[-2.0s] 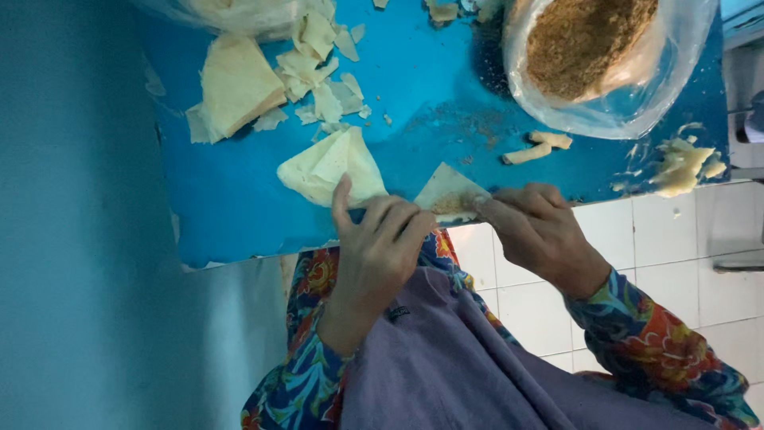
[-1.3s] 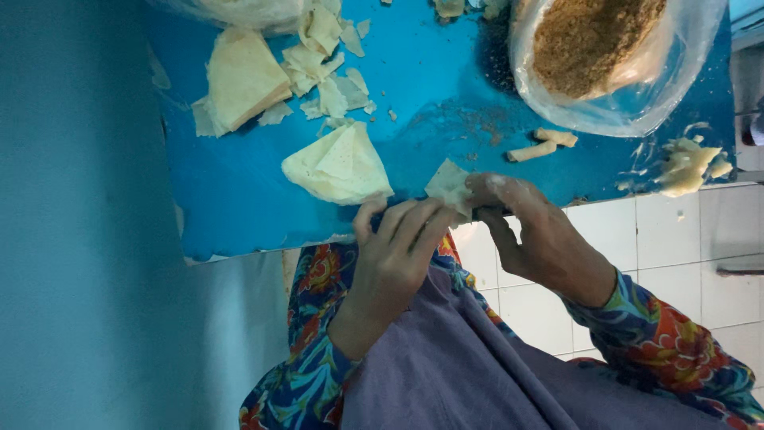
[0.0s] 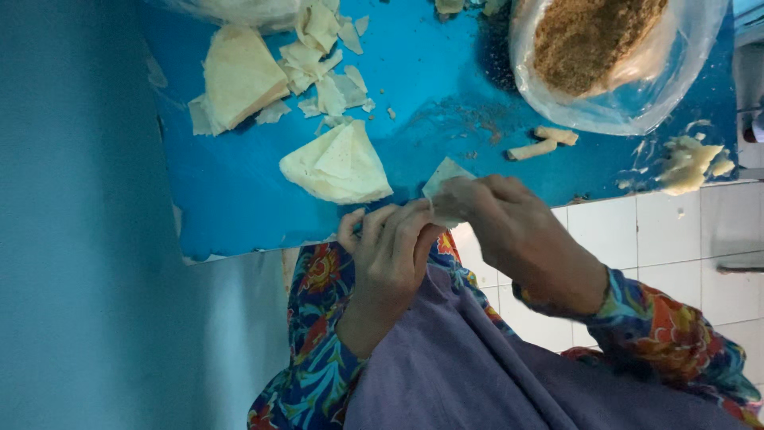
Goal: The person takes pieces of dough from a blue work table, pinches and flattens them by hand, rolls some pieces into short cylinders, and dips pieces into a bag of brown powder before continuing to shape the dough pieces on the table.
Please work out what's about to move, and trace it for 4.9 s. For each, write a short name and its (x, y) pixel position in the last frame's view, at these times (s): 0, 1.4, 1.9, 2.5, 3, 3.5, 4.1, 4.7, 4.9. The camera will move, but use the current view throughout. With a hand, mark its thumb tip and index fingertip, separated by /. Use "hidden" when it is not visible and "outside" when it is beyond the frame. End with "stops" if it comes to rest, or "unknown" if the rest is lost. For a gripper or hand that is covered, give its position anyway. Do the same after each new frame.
thin dough wrapper: (448, 186) (436, 181) (439, 170) (436, 172) (430, 167) (430, 180) (424, 180) (515, 162) (515, 162)
thin dough wrapper: hidden hidden hidden hidden hidden hidden (318, 155) (399, 173) (418, 175)
left hand: (443, 227)/(429, 213) (426, 221)/(429, 204) (435, 184)/(433, 178) (426, 182)/(425, 186) (421, 188)/(413, 182) (410, 230)/(414, 194) (295, 131)/(283, 126) (354, 151)/(386, 149) (399, 174)/(410, 158)
right hand: (475, 219)/(449, 194) (462, 218)/(454, 178) (449, 185)/(439, 121) (451, 178)/(439, 114) (451, 186)/(442, 145) (475, 223)/(446, 189) (436, 190)/(436, 141) (463, 198)/(492, 120) (453, 178)/(488, 97)

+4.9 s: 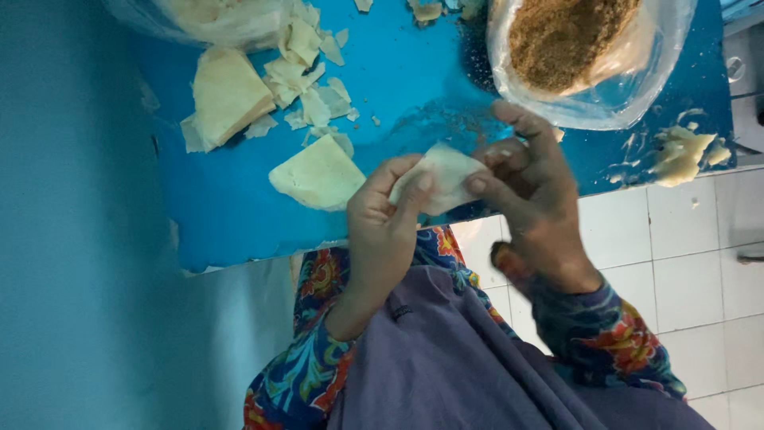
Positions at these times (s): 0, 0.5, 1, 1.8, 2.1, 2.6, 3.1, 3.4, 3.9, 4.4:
left hand: (424, 179)/(431, 165) (430, 197)/(404, 166) (425, 228)/(412, 203) (420, 232)/(410, 213) (414, 211)/(404, 200) (406, 217)/(416, 194) (417, 211)/(417, 204) (418, 209)/(415, 202) (426, 212)/(426, 195) (435, 218)/(436, 195)
right hand: (471, 180)/(497, 108) (486, 190)/(512, 127) (667, 218)/(640, 178) (458, 169)/(440, 138) (588, 101)/(558, 94) (515, 62)/(540, 4) (445, 198)/(452, 165) (491, 195)/(458, 182) (498, 199)/(466, 169) (483, 191)/(476, 145)

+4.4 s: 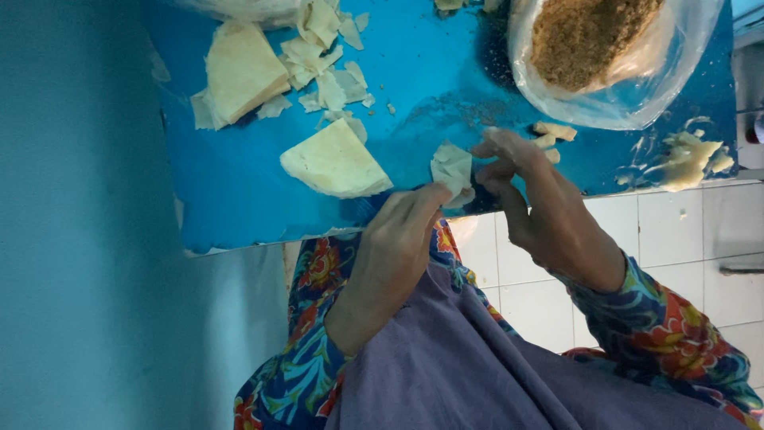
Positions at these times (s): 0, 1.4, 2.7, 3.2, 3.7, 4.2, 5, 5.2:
thin dough wrapper: (452, 174) (452, 163) hidden (445, 153) (538, 135) stops
thin dough wrapper: hidden hidden hidden (352, 162) (352, 164) (358, 145) (468, 178) (468, 180)
left hand: (441, 213)/(443, 188) (448, 174)/(443, 172) (452, 201)/(441, 156) (334, 162)/(312, 133) (313, 136)/(309, 119) (341, 169)/(313, 128) (447, 221)/(455, 203) (440, 222)/(460, 205)
right hand: (493, 188)/(491, 136) (466, 174)/(461, 114) (483, 191)/(463, 151) (449, 160)/(453, 116) (410, 208)/(401, 160) (408, 137)/(408, 97) (689, 219)/(685, 165) (682, 227)/(662, 177)

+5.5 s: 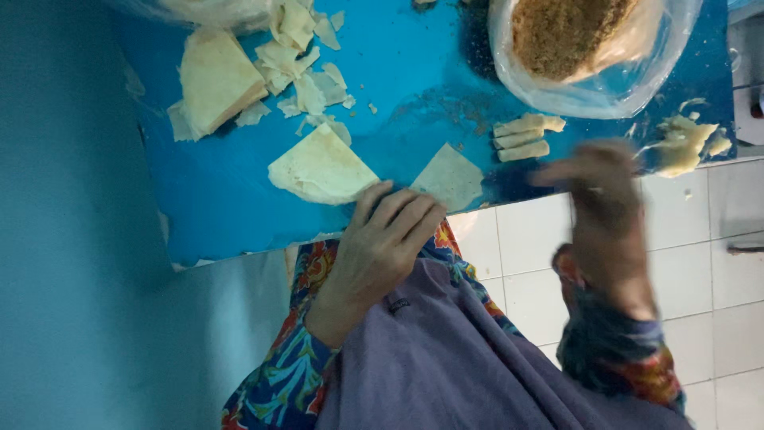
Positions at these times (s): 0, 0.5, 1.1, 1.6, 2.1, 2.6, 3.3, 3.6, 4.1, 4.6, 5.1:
left hand: (422, 227)/(440, 204) (420, 231)/(434, 209) (425, 208)/(422, 189) (418, 212)/(420, 200) (418, 208)/(417, 202) (430, 217)/(426, 193) (434, 221)/(443, 197) (437, 207)/(446, 186) (445, 178)/(437, 174) (434, 190)/(436, 179) (437, 209)/(437, 173)
right hand: (565, 192)/(552, 186) (470, 167)/(451, 134) (528, 32)/outside (539, 49)/(564, 8) (470, 206)/(461, 185) (494, 207)/(474, 189) (473, 216)/(471, 181) (470, 190)/(470, 123) (462, 184)/(456, 118) (465, 184)/(458, 138) (487, 209)/(458, 166)

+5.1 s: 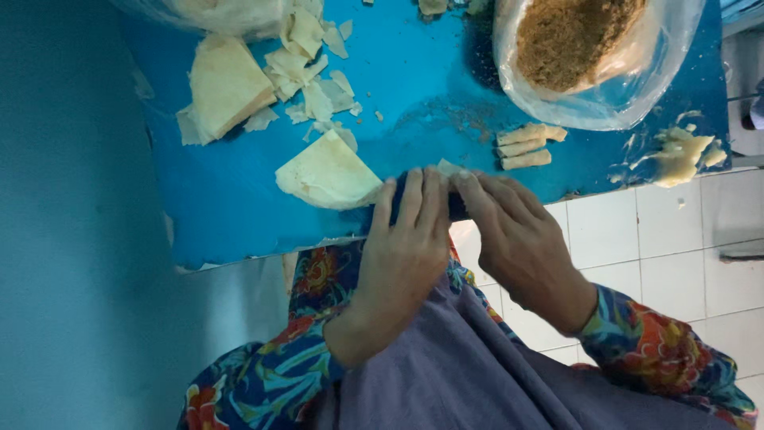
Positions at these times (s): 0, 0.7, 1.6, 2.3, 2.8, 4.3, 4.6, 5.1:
thin dough wrapper: (450, 173) (516, 149) (536, 149) stops
thin dough wrapper: hidden hidden (366, 127) (415, 180) (420, 186) (463, 175) (466, 173) (470, 174)
left hand: (436, 216)/(436, 179) (331, 171)/(323, 167) (335, 184)/(286, 142) (401, 206)/(421, 187) (423, 207)/(422, 185) (425, 214)/(438, 198) (444, 215)/(462, 196) (458, 186)/(456, 167)
right hand: (487, 216)/(458, 173) (535, 154)/(539, 114) (403, 123)/(401, 83) (440, 213)/(471, 174) (451, 203)/(470, 163) (671, 200)/(685, 149) (683, 226)/(651, 186) (698, 244)/(686, 192)

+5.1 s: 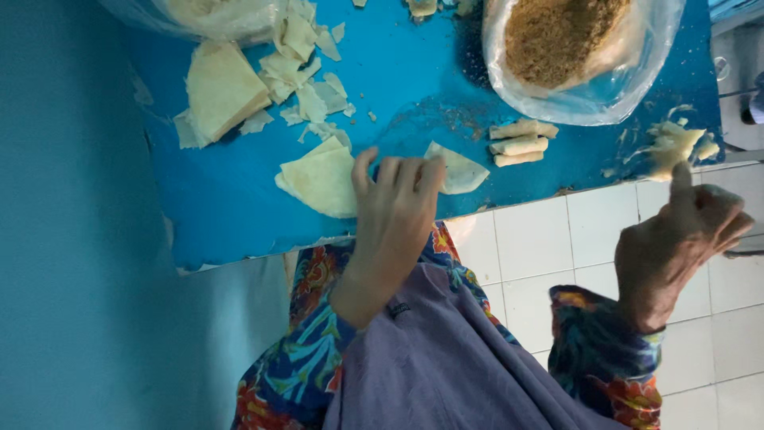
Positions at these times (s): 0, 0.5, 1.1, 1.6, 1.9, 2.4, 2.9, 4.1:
thin dough wrapper: (455, 171) (448, 187) stops
left hand: (443, 183)/(440, 165) (443, 231)/(438, 205) (425, 232)/(432, 213) (429, 225)/(427, 205) (428, 194)/(416, 190) (410, 211)/(416, 183) (407, 214)/(415, 198) (418, 217)/(426, 193)
right hand: (682, 236)/(669, 185) (536, 198)/(526, 185) (469, 169)/(447, 140) (494, 161)/(480, 158) (592, 71)/(589, 51) (527, 59)/outside (548, 58)/(575, 4) (491, 202)/(489, 171)

